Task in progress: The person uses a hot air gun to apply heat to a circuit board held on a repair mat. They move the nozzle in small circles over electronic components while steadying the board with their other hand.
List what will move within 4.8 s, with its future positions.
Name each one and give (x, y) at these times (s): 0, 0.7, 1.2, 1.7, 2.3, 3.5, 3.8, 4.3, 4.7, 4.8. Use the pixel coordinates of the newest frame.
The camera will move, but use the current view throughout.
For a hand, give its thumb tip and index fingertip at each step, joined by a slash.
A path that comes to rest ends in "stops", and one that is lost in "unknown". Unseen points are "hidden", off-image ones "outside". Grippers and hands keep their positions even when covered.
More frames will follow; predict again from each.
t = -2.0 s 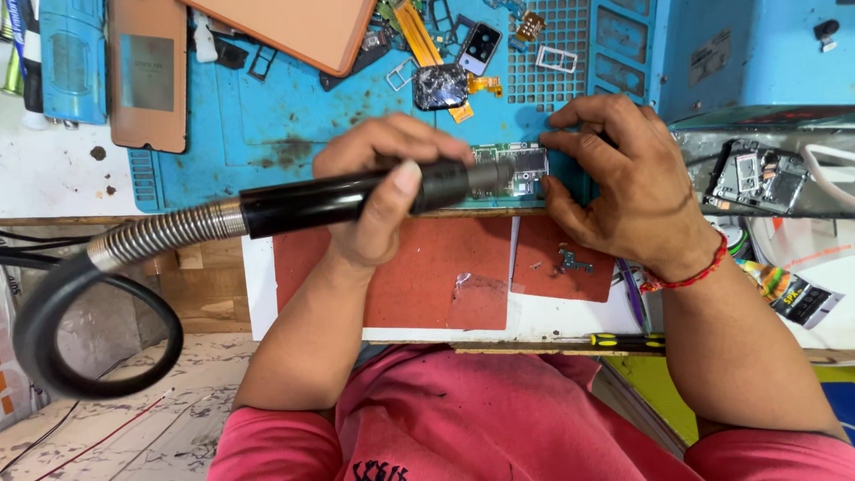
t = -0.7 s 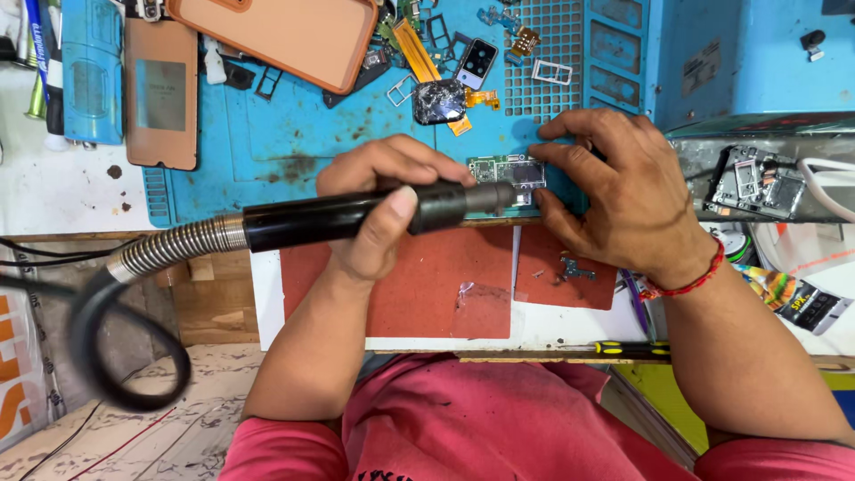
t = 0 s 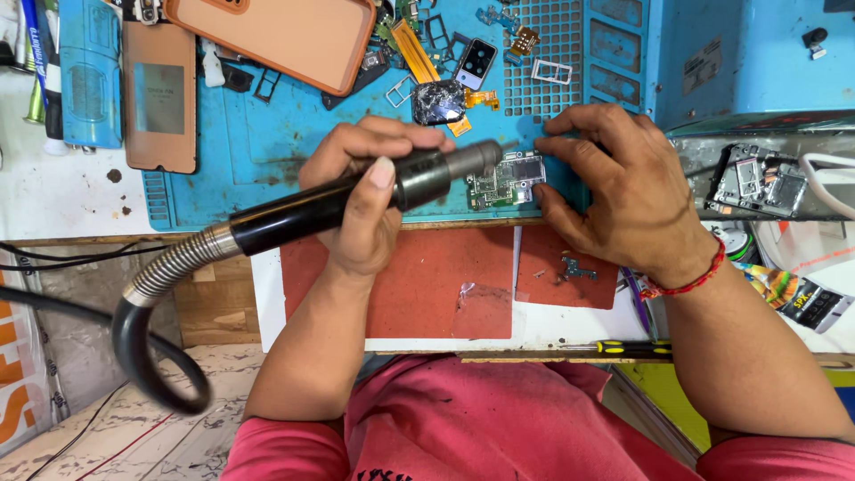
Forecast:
black hot air gun with hose: (330, 204) (347, 218) (337, 216) (340, 221) (334, 208) (349, 217) (337, 210) (347, 213) (337, 212) (354, 224)
left hand: (390, 176)/(408, 161) (408, 190)/(421, 173) (391, 187)/(412, 178) (388, 189)/(412, 173) (385, 176)/(408, 167) (400, 188)/(420, 175) (390, 179)/(413, 164) (400, 185)/(419, 172) (395, 183)/(414, 167) (406, 198)/(423, 178)

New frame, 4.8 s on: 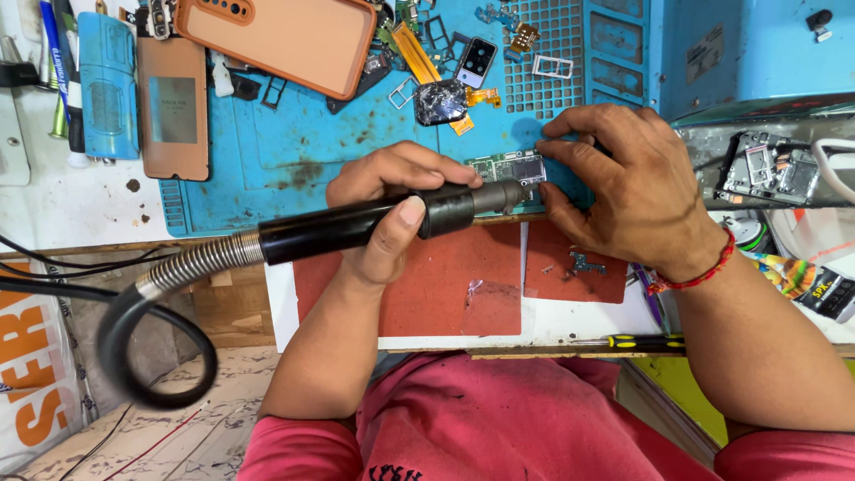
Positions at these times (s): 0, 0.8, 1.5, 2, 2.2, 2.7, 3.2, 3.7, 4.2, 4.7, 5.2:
black hot air gun with hose: (357, 224) (355, 223) (341, 213) (335, 205) (341, 214) (343, 219) (345, 215) (342, 214) (342, 212) (340, 216) (343, 223)
left hand: (406, 198)/(423, 178) (403, 193)/(420, 173) (386, 179)/(406, 160) (386, 172)/(407, 160) (390, 180)/(409, 167) (392, 188)/(413, 178) (400, 192)/(420, 178) (394, 180)/(409, 164) (392, 174)/(407, 159) (394, 187)/(411, 171) (395, 190)/(413, 173)

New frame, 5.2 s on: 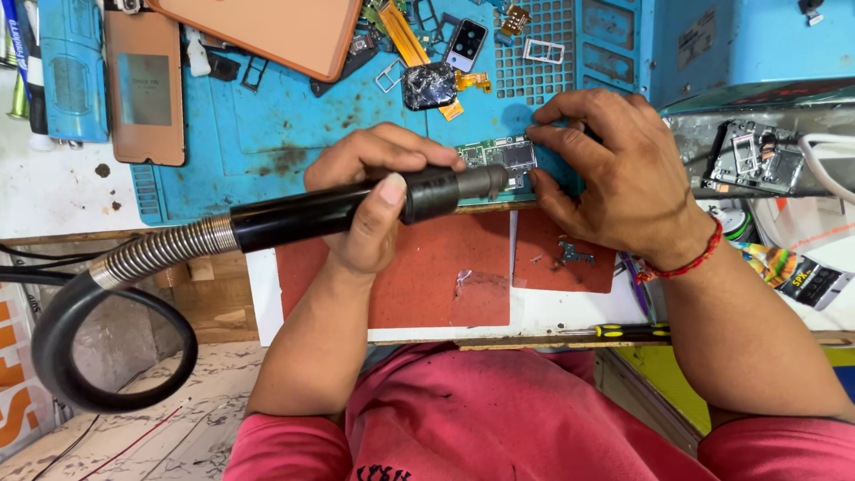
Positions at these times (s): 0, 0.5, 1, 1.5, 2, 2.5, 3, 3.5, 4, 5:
black hot air gun with hose: (334, 210) (329, 205) (335, 201) (316, 198) (313, 201) (308, 197) (335, 205) (329, 205) (325, 199) (333, 209)
left hand: (387, 175)/(406, 159) (386, 168)/(401, 153) (391, 165)/(406, 150) (372, 167)/(396, 152) (364, 166)/(390, 150) (357, 158)/(383, 145) (388, 168)/(406, 159) (386, 173)/(403, 156) (383, 162)/(394, 146) (390, 177)/(408, 164)

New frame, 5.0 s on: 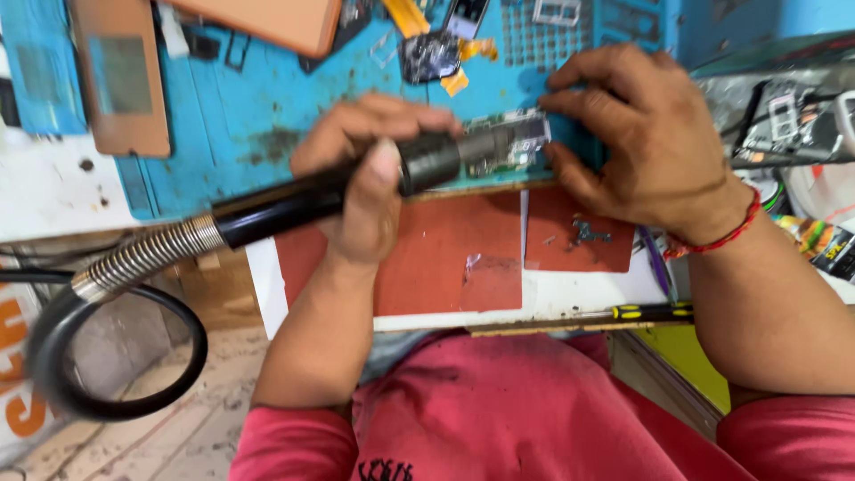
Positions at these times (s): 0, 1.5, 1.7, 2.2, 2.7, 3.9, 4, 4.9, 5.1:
black hot air gun with hose: (325, 194) (339, 197) (322, 190) (307, 191) (311, 191) (341, 195) (333, 184) (316, 189) (315, 177)
left hand: (384, 156)/(404, 140) (390, 158)/(413, 141) (380, 152)/(404, 133) (363, 150)/(388, 131) (370, 156)/(396, 133) (406, 165)/(424, 144) (392, 144)/(401, 119) (370, 154)/(388, 132) (351, 151)/(369, 133)

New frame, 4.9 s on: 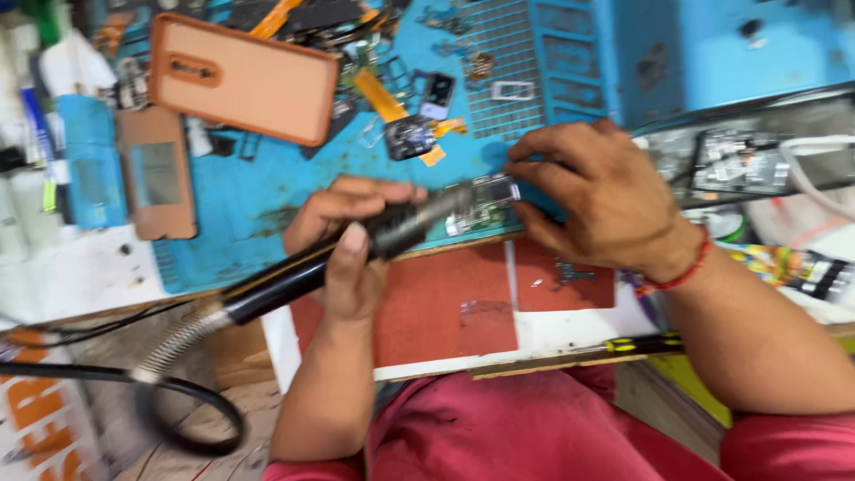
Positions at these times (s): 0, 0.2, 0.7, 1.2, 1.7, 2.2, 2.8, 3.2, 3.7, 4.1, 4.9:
black hot air gun with hose: (314, 266) (313, 255) (300, 277) (302, 275) (308, 265) (327, 268) (329, 267) (320, 271) (320, 272) (335, 281) (335, 277)
left hand: (357, 233)/(374, 209) (341, 231)/(358, 211) (339, 247)/(359, 222) (339, 238)/(360, 219) (337, 224)/(354, 202) (370, 231)/(388, 207) (369, 230)/(383, 207) (364, 238)/(387, 216) (371, 239)/(383, 212) (384, 249)/(398, 223) (381, 245)/(400, 220)

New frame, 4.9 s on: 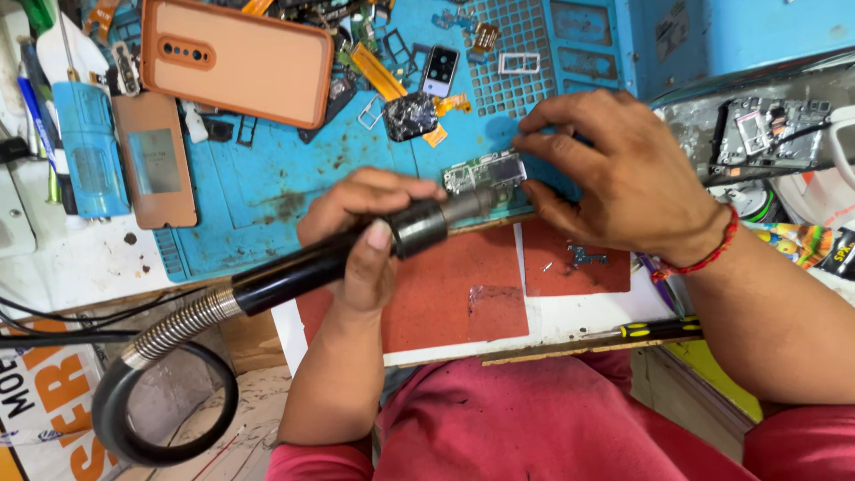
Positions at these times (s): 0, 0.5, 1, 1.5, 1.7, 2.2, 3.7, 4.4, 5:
black hot air gun with hose: (330, 259) (319, 249) (312, 247) (281, 250) (309, 236) (325, 242) (306, 244) (326, 259) (316, 251)
left hand: (377, 226)/(397, 200) (362, 215)/(385, 197) (352, 209)/(373, 188) (325, 214)/(353, 195) (352, 208)/(376, 184) (369, 205)/(389, 191) (350, 205)/(370, 184) (370, 217)/(390, 198) (362, 208)/(382, 187)
right hand: (527, 188)/(522, 148) outside/(502, 449) outside outside/(521, 457) (484, 462)/(510, 442) (543, 213)/(539, 163) (525, 186)/(503, 142) stops

